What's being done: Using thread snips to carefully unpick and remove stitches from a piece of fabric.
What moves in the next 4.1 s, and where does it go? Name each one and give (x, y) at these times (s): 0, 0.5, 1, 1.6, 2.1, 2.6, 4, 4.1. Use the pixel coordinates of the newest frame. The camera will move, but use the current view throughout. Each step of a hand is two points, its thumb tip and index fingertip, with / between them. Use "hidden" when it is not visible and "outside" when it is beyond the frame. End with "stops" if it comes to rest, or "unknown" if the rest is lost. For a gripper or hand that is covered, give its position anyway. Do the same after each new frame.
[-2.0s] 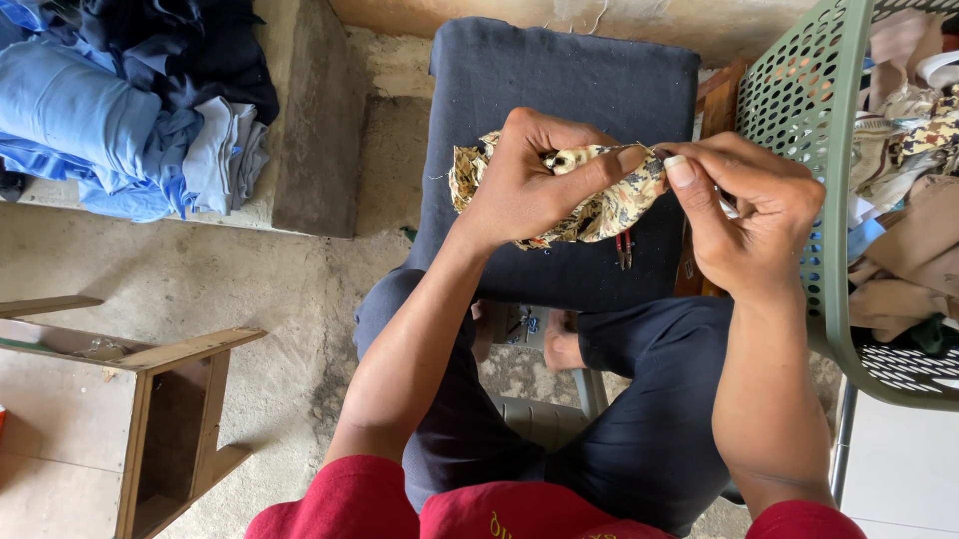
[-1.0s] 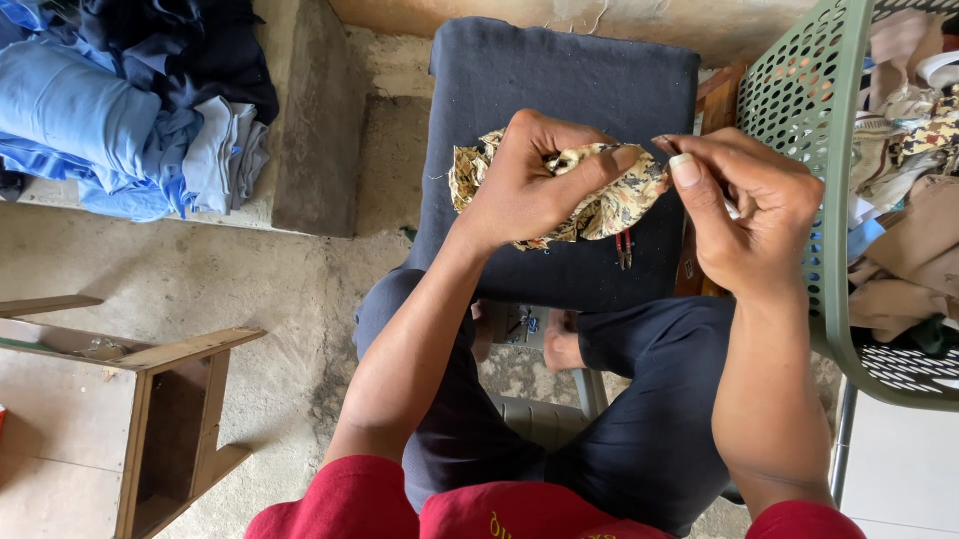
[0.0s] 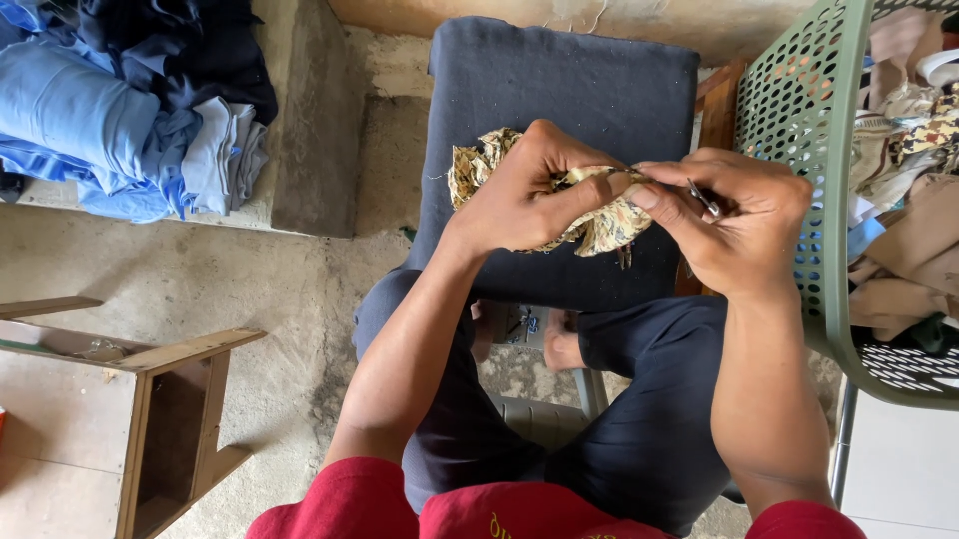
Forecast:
black thread snips: (704, 198) (718, 184) (695, 169) (723, 204) (720, 205) (718, 205) (701, 174) (697, 180)
left hand: (621, 183)/(639, 189) (639, 200)/(648, 190) (630, 173)/(643, 164) (629, 174)/(641, 166) (623, 181)/(637, 170) (624, 182)/(638, 170) (619, 171)/(634, 163) (615, 164)/(633, 152)
right hand: (639, 189)/(650, 169) (662, 171)/(664, 188) (711, 155)/(672, 161) (675, 165)/(662, 174) (671, 166)/(662, 171) (670, 167)/(661, 185) (649, 216)/(635, 174) (641, 221)/(640, 197)

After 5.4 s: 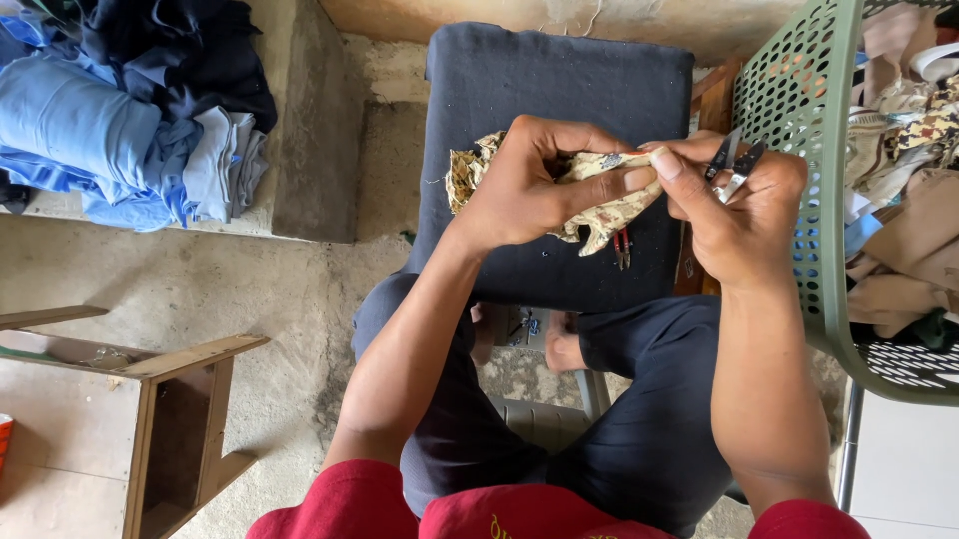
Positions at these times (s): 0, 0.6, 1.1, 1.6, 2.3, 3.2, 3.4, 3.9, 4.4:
black thread snips: (731, 169) (730, 169) (739, 166) (736, 172) (746, 168) (712, 199) stops
left hand: (633, 179)/(641, 169) (618, 154)/(627, 146) (617, 165)/(629, 155) (617, 182)/(624, 173) (628, 181)/(639, 174) (612, 179)/(619, 164) stops
right hand: (663, 155)/(653, 152) (658, 185)/(663, 160) (663, 168)/(669, 170) (660, 173)/(662, 178) (671, 172)/(676, 175) (663, 173)/(644, 165) stops

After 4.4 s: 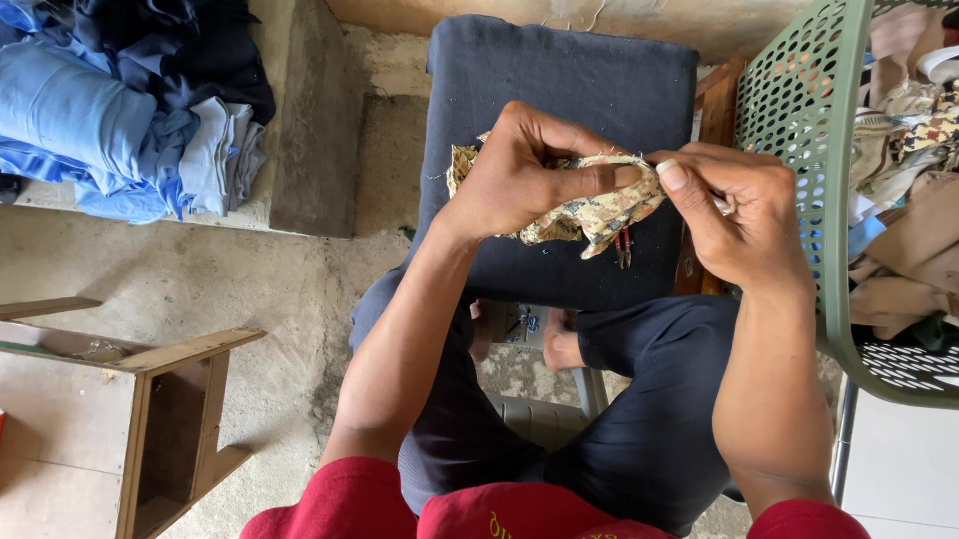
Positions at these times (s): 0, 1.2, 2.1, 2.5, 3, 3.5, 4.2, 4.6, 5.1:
cream patterned fabric piece: (590, 208) (584, 214) (583, 216) (574, 222) stops
black thread snips: (715, 199) (703, 198) (706, 199) (691, 207) (691, 207) (694, 207) (688, 208) stops
left hand: (619, 174)/(629, 161) (619, 182)/(627, 169) (619, 185)/(625, 176) (613, 203)/(619, 185) stops
right hand: (666, 167)/(652, 169) (654, 171)/(642, 152) (656, 175)/(641, 160) (638, 191)/(633, 179) (636, 189)/(631, 183) (639, 190)/(632, 183) (634, 192)/(629, 182) stops

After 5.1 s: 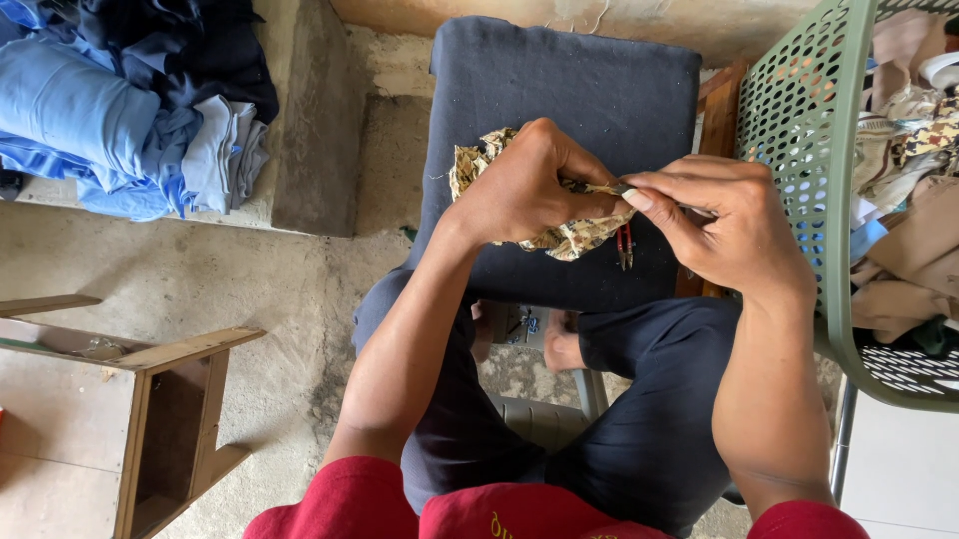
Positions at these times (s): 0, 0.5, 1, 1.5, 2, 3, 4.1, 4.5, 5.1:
cream patterned fabric piece: (575, 228) (575, 228) (575, 228) (575, 228) (575, 226) (598, 212) stops
black thread snips: (689, 210) (686, 212) (685, 211) (685, 210) (687, 205) (732, 168) (742, 163) (751, 155) (736, 158)
left hand: (619, 209)/(624, 193) (616, 209)/(622, 190) (614, 210)/(617, 194) (615, 209)/(618, 190) (623, 208)/(626, 191) (617, 180)/(621, 131) (629, 174)/(635, 177) (622, 202)/(615, 180) (622, 175)/(627, 146)
right hand: (634, 193)/(631, 184) (628, 197)/(627, 183) (628, 195)/(628, 183) (626, 192)/(625, 184) (631, 186)/(631, 180) (652, 181)/(652, 172) (661, 174)/(660, 172) (680, 158)/(679, 165) (675, 172)/(664, 164)

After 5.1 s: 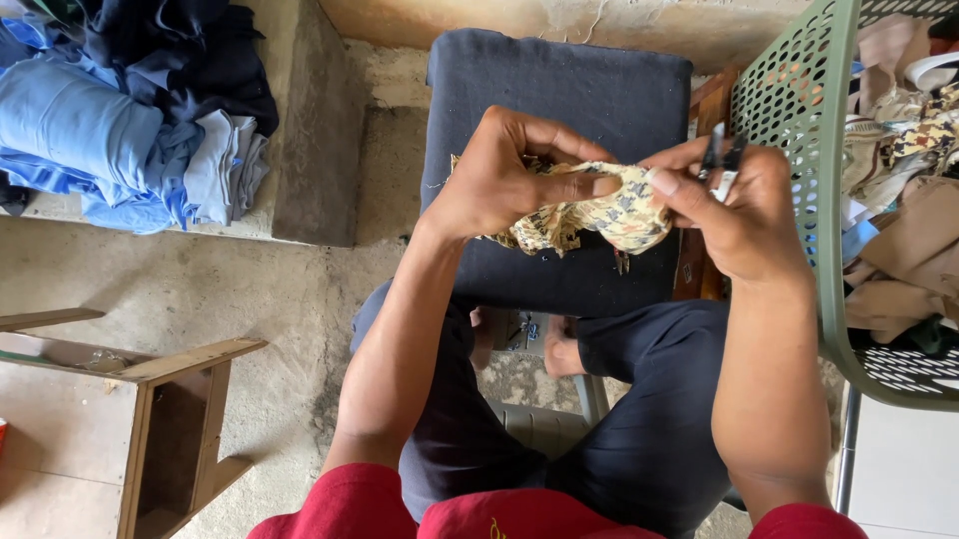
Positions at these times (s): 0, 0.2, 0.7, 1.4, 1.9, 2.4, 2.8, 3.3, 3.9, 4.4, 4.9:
cream patterned fabric piece: (590, 214) (589, 228) (580, 231) (593, 231) (599, 230) (598, 233) (560, 239) (558, 239) (559, 238) (575, 224) (572, 216)
black thread snips: (721, 165) (679, 186) (679, 183) (701, 174) (718, 166) (676, 178) (675, 206) (668, 209) (672, 207) (679, 193) (688, 197)
left hand: (610, 183)/(614, 155) (602, 206)/(618, 105) (594, 203)/(612, 85) (621, 202)/(611, 204) (611, 205)/(605, 196) (590, 210)/(617, 185) (583, 206)/(604, 98) (591, 207)/(609, 94) (594, 206)/(609, 95) (591, 201)/(609, 104) (589, 199)/(601, 98)
right hand: (661, 179)/(652, 172) (620, 206)/(614, 186) (597, 194)/(600, 186) (622, 169)/(622, 172) (657, 151)/(639, 177) (700, 156)/(641, 173) (628, 192)/(619, 182) (617, 191)/(613, 188) (621, 189)/(621, 195) (622, 210)/(629, 201) (650, 180)/(618, 173)

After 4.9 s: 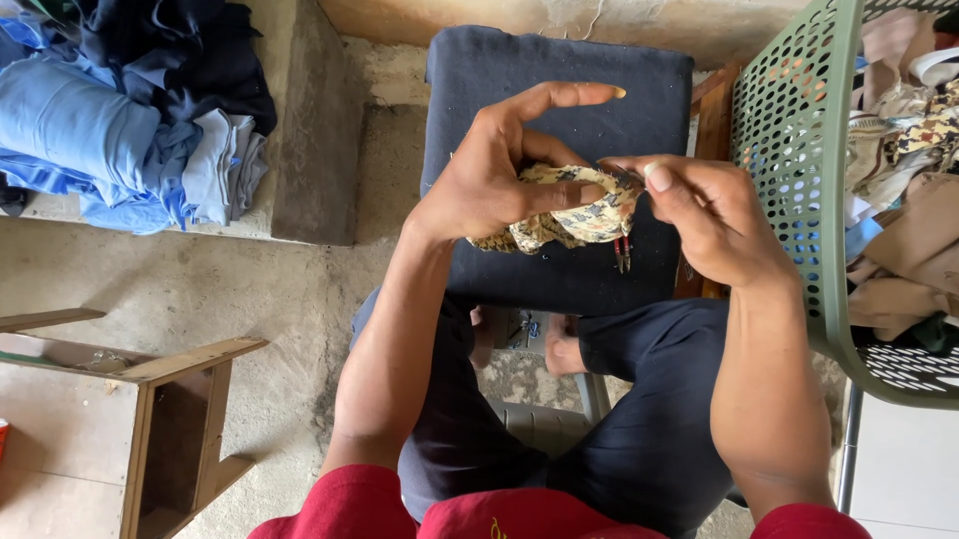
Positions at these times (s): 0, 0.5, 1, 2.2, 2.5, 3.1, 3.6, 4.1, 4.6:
black thread snips: (689, 195) (681, 204) (680, 201) (673, 206) (673, 205) (670, 206) (677, 195) (670, 203) (682, 192)
left hand: (590, 197)/(602, 95) (589, 201)/(611, 103) (590, 200)/(611, 100) stops
right hand: (651, 178)/(619, 171) (630, 193)/(615, 182) (631, 188)/(618, 188) (623, 188)/(616, 187) (624, 188)/(616, 189) (620, 187)/(613, 184) (626, 176)/(617, 177) (618, 186)/(610, 184) (635, 177)/(616, 177)

